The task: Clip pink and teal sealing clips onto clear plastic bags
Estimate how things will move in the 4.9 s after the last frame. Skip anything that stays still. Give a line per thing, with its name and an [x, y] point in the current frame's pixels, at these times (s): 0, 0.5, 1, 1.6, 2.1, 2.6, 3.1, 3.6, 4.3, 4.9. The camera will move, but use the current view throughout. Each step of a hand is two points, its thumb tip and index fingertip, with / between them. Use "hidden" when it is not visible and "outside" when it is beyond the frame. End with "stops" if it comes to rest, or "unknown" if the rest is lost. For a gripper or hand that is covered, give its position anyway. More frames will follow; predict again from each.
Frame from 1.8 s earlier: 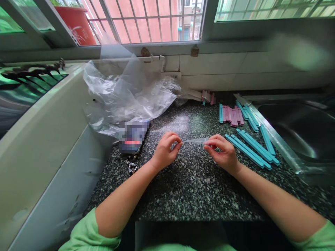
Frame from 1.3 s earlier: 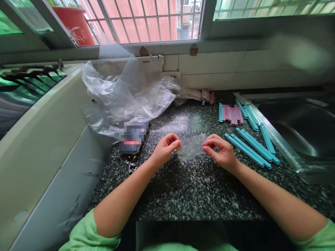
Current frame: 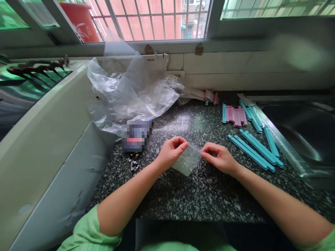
small clear plastic bag: [187, 160] [188, 159] [187, 161] [189, 162] [190, 164] [191, 166] [193, 165] [195, 165] [197, 165] [197, 160]
left hand: [190, 144]/[186, 147] [191, 145]/[187, 146] [193, 146]/[188, 148] [193, 147]/[188, 150] [192, 149]/[188, 152] [194, 150]/[190, 154] [195, 152]/[192, 154] [195, 154]/[193, 157] [195, 160]/[192, 164] [194, 157]/[190, 161]

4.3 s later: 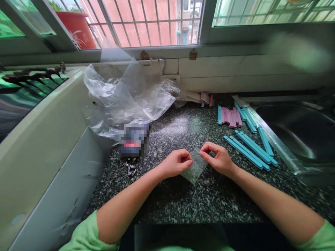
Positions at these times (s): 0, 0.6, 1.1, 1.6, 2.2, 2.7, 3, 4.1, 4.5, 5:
small clear plastic bag: [194, 167] [194, 162] [192, 158] [189, 155] [185, 153] [185, 153] [186, 152] [180, 152] stops
pink sealing clip: [239, 118] [239, 118] [239, 118] [241, 116] [192, 134] [184, 145] stops
left hand: [192, 162]/[189, 166] [191, 159]/[187, 163] [190, 155]/[185, 159] [189, 151]/[184, 154] [183, 148]/[185, 146] [184, 149]/[186, 148] [188, 147]/[187, 146] [173, 133]/[181, 146] [173, 134]/[180, 148] [178, 137]/[179, 148]

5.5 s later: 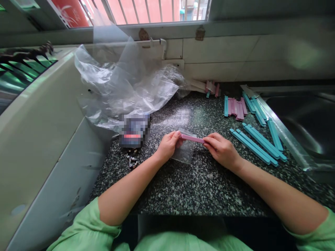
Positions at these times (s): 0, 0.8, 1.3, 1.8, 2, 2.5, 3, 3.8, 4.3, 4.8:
pink sealing clip: [192, 139] [192, 138] [193, 136] [196, 135] [200, 137] [209, 138] [212, 136] [210, 136] [210, 134] [206, 139]
left hand: [182, 130]/[182, 141] [181, 130]/[182, 140] [180, 129]/[180, 139] [178, 128]/[178, 138] [176, 127]/[177, 138] [174, 126]/[175, 137] [173, 127]/[176, 136] [177, 128]/[180, 135] [187, 137]/[188, 136] [189, 136]/[186, 138]
right hand: [205, 143]/[201, 141] [206, 143]/[201, 140] [208, 141]/[202, 139] [210, 140]/[207, 137] [210, 141]/[208, 138] [211, 141]/[211, 138] [213, 139]/[214, 135] [209, 139]/[210, 136] [209, 137]/[211, 134] [206, 142]/[207, 139]

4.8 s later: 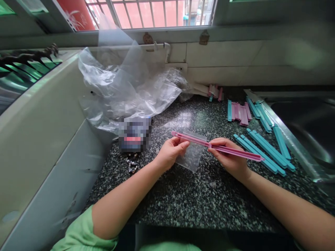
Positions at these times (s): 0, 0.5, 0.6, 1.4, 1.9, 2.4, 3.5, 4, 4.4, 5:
pink sealing clip: [209, 145] [208, 147] [209, 147] [199, 144] [194, 143] [193, 144] [193, 143] [196, 146] stops
left hand: [191, 142]/[188, 143] [190, 141]/[186, 144] [189, 141]/[186, 144] [191, 143]/[187, 147] [193, 144]/[190, 148] [196, 146]/[193, 149] [192, 143]/[189, 145] [193, 144]/[190, 146] [192, 144]/[190, 148] [193, 143]/[189, 149]
right hand: [209, 149]/[210, 145] [208, 150]/[210, 146] [209, 151]/[212, 146] [210, 151]/[210, 147] [210, 151]/[209, 147] [210, 151]/[208, 146] [210, 148]/[208, 146] [207, 150]/[207, 149] [207, 149]/[208, 152] [207, 149]/[209, 152]

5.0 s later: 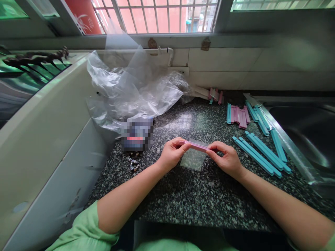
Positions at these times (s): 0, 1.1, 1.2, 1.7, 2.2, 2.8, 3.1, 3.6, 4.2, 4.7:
small clear plastic bag: [194, 155] [194, 154] [194, 154] [191, 143] [203, 106] [211, 94] stops
pink sealing clip: [196, 146] [199, 146] [199, 146] [193, 133] [209, 102] [219, 95] stops
large crinkled clear plastic bag: [176, 86] [176, 86] [176, 86] [176, 86] [176, 86] [176, 86] [176, 86] [182, 94] [194, 121] [200, 167]
left hand: [193, 143]/[189, 149] [196, 147]/[190, 150] [195, 146]/[190, 149] [193, 132]/[190, 134] [200, 106]/[196, 100] [207, 98]/[207, 92] [191, 104]/[192, 100] [176, 107]/[168, 96] [184, 120]/[188, 114] [173, 152]/[181, 149]
right hand: [206, 150]/[208, 153] [203, 153]/[207, 154] [203, 152]/[206, 155] [204, 140]/[203, 139] [211, 111]/[214, 112] [216, 96]/[220, 100] [202, 96]/[206, 95] [193, 98]/[193, 100] [203, 134]/[203, 138] [222, 139]/[221, 141]

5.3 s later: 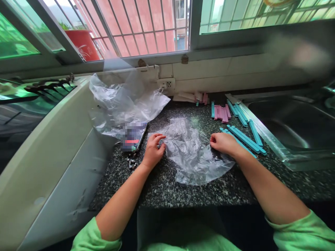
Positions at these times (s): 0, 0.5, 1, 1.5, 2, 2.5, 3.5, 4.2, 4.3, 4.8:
large crinkled clear plastic bag: [194, 153] [195, 153] [203, 149] [194, 150] [193, 157] [195, 170] [193, 172] [191, 163] [190, 164] [194, 179]
left hand: [163, 143]/[166, 138] [174, 147]/[173, 140] [203, 181]/[196, 163] [176, 176]/[179, 179] [175, 190]/[179, 192] [174, 211]/[179, 214] [164, 140]/[164, 139] [190, 165]/[193, 154] [178, 148]/[177, 135] [169, 160]/[167, 160]
right hand: [212, 142]/[212, 145] [203, 141]/[207, 146] [213, 134]/[212, 137] [209, 133]/[210, 134] [224, 179]/[221, 168] [228, 203]/[222, 194] [190, 130]/[186, 128] [188, 115]/[186, 116] [189, 115]/[188, 116] [218, 143]/[219, 147]

